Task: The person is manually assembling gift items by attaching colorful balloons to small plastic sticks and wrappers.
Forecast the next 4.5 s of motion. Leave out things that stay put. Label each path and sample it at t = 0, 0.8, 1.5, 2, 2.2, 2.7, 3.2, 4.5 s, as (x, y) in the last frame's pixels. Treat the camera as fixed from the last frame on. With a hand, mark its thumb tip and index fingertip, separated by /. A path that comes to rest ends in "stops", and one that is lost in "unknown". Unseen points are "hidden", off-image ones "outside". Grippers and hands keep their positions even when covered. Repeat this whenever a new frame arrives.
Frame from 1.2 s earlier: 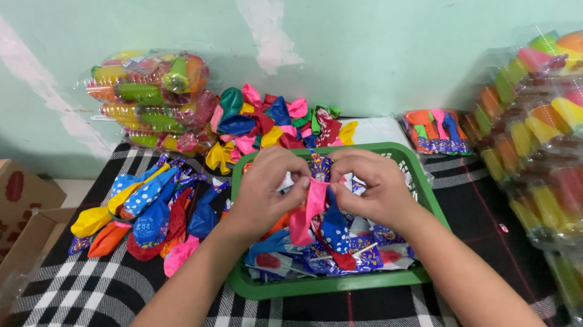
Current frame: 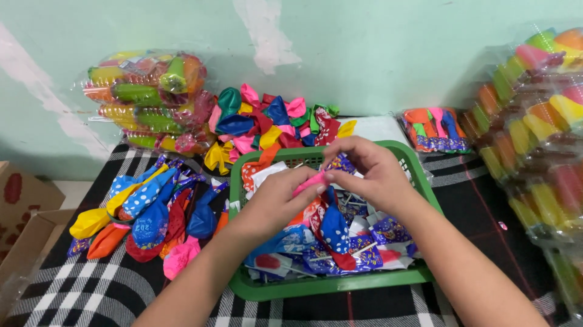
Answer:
pink balloon with purple candy wrapper: (312, 183) (312, 180) (304, 204) (247, 182) (154, 201) (162, 220) (169, 239) (169, 239)
red lollipop in white wrapper: (270, 174) (270, 174) (270, 174) (270, 174) (270, 174) (270, 174) (291, 181) (313, 144)
left hand: (324, 186)/(326, 184) (307, 172)/(313, 165) (313, 180)/(313, 175) (242, 142)/(237, 117) (168, 149)/(178, 138) (254, 165)/(254, 155) (283, 193)/(286, 172) (312, 158)/(320, 149)
right hand: (325, 177)/(325, 151) (332, 165)/(330, 139) (330, 175)/(325, 158) (348, 144)/(343, 133) (349, 144)/(344, 138) (329, 173)/(324, 166) (326, 188)/(324, 184) (330, 160)/(328, 157)

